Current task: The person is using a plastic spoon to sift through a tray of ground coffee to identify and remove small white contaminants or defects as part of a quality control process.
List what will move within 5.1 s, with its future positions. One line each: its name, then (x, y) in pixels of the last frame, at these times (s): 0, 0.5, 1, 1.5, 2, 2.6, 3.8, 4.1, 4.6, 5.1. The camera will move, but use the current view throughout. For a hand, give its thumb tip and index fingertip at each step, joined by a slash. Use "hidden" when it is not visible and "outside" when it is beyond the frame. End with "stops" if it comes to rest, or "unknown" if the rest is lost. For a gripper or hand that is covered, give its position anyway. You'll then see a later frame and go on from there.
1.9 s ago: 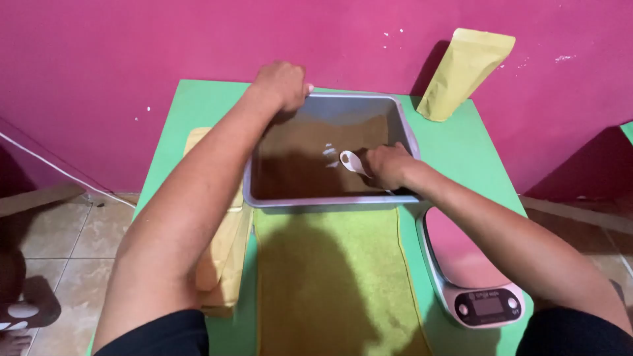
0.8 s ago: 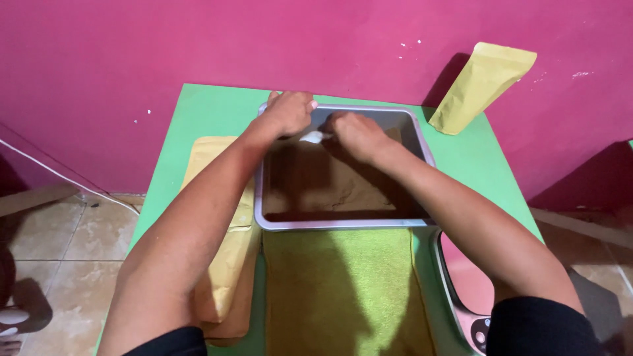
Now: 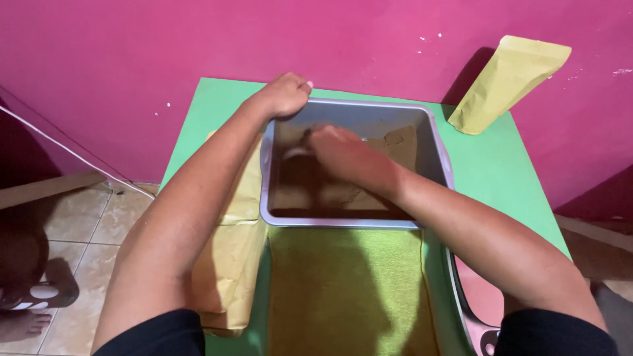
gray plastic tray of ground coffee: (354, 165) (355, 165) (356, 164) (357, 166) (356, 167) (350, 173) (350, 180) (351, 177) (350, 198) (350, 202)
white plastic spoon: (297, 152) (297, 119) (296, 154) (293, 176) (309, 189) (400, 162) (402, 156) (407, 147) (407, 162) (384, 150)
left hand: (309, 88)/(310, 98) (291, 82)/(294, 91) (290, 82)/(292, 89) (335, 94)/(325, 105) (335, 96)/(324, 108) (347, 108)/(325, 111) (340, 117)/(309, 123) (341, 109)/(309, 117) (338, 130)/(312, 135) (338, 121)/(320, 136)
right hand: (305, 158)/(306, 157) (319, 113)/(318, 124) (305, 153)/(309, 162) (308, 181)/(308, 182) (326, 179)/(329, 193) (423, 153)/(425, 154) (425, 157)/(423, 162) (429, 150)/(428, 152) (436, 164)/(431, 163) (409, 156)/(411, 154)

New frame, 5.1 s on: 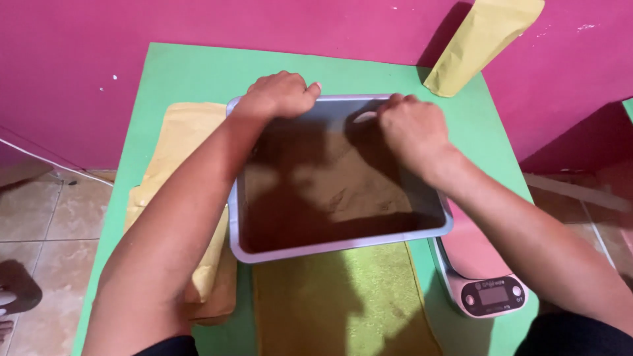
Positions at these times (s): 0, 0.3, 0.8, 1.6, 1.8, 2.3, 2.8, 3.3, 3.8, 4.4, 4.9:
white plastic spoon: (367, 117) (389, 161) (366, 177) (367, 187) (362, 150) (362, 152) (362, 154) (363, 155) (325, 153) (278, 150) (293, 188)
left hand: (317, 86)/(298, 104) (317, 86)/(298, 99) (315, 86)/(299, 99) (317, 88)/(298, 102) (317, 86)/(298, 100) (316, 87)/(297, 102) (318, 86)/(298, 102) (292, 86)/(275, 107) (275, 73)/(269, 95) (273, 73)/(274, 97) (278, 78)/(275, 99)
right hand: (394, 121)/(395, 120) (400, 152)/(405, 165) (368, 167)/(374, 169) (371, 173)/(377, 177) (360, 146)/(368, 146) (378, 141)/(384, 140) (387, 162)/(389, 165) (369, 145)/(374, 152) (336, 130)/(337, 137) (294, 141)/(295, 150) (293, 189)/(307, 193)

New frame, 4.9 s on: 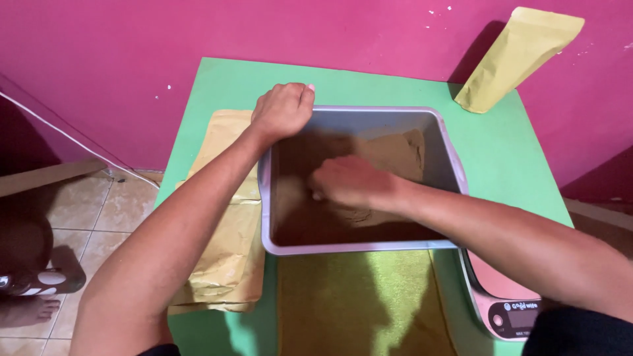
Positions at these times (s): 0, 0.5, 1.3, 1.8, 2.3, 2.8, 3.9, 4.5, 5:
white plastic spoon: (318, 194) (352, 196) (388, 179) (369, 187) (396, 175) hidden (339, 189) (338, 189) (337, 184)
right hand: (318, 194)/(331, 200) (354, 175)/(364, 185) (395, 159)/(397, 167) (378, 178)/(384, 182) (403, 156)/(407, 165) (370, 154)/(376, 159) (354, 177)/(357, 184) (354, 174)/(360, 183) (353, 168)/(359, 176)

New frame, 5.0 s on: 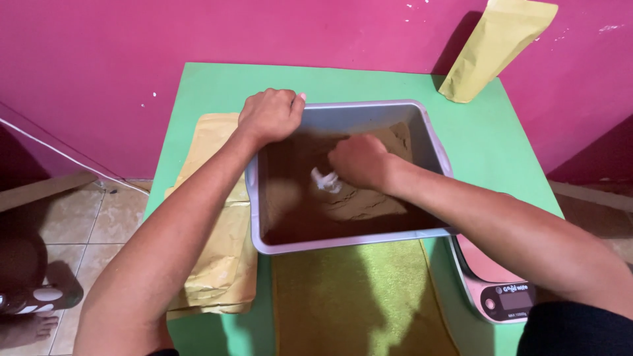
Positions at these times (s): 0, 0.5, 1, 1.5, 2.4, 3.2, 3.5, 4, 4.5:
white plastic spoon: (327, 180) (368, 174) (360, 186) (369, 171) (310, 188) (300, 196) (308, 196) (322, 197) (361, 190)
left hand: (301, 96)/(290, 115) (308, 100)/(297, 118) (350, 106)/(333, 114) (352, 106)/(334, 115) (333, 79)/(341, 92) (325, 79)/(335, 91) (326, 77)/(335, 91) (334, 84)/(338, 99) (345, 101)/(330, 114)
right hand: (342, 163)/(348, 170) (376, 149)/(379, 156) (362, 171)/(371, 183) (379, 155)/(384, 161) (318, 181)/(321, 185) (323, 189)/(330, 196) (310, 167)/(308, 176) (329, 193)/(336, 200) (363, 172)/(365, 181)

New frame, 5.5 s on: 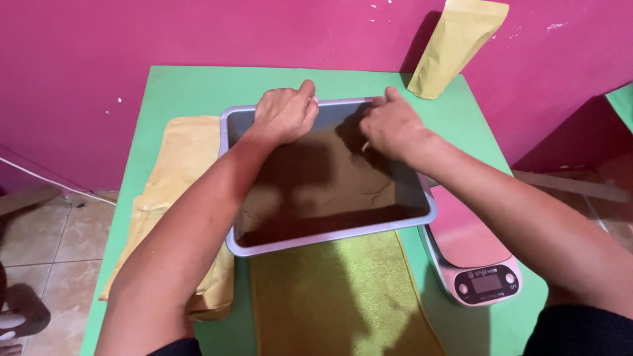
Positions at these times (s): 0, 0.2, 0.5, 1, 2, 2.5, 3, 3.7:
white plastic spoon: (366, 146) (363, 135) (356, 148) (359, 145) hidden hidden (381, 134) (372, 166)
right hand: (372, 127)/(373, 134) (365, 120)/(368, 122) (353, 138)/(358, 137) (359, 134)/(364, 134) (368, 129)/(374, 127) (381, 114)/(388, 107) (389, 112)/(388, 117) (379, 155)/(381, 165)

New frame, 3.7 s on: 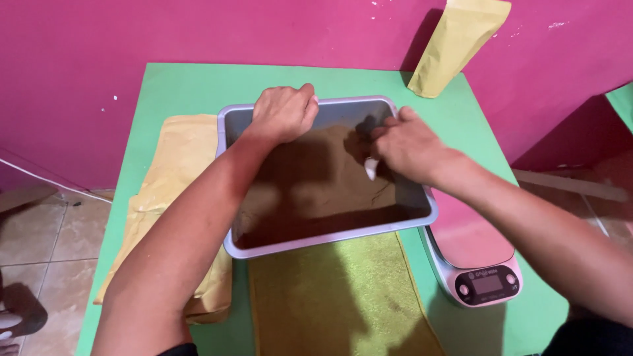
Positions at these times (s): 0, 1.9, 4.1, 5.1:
white plastic spoon: (372, 166) (381, 149) (385, 182) (374, 105)
right hand: (379, 156)/(381, 165) (385, 132)/(388, 138) (399, 161)/(400, 175) (341, 130)/(341, 141)

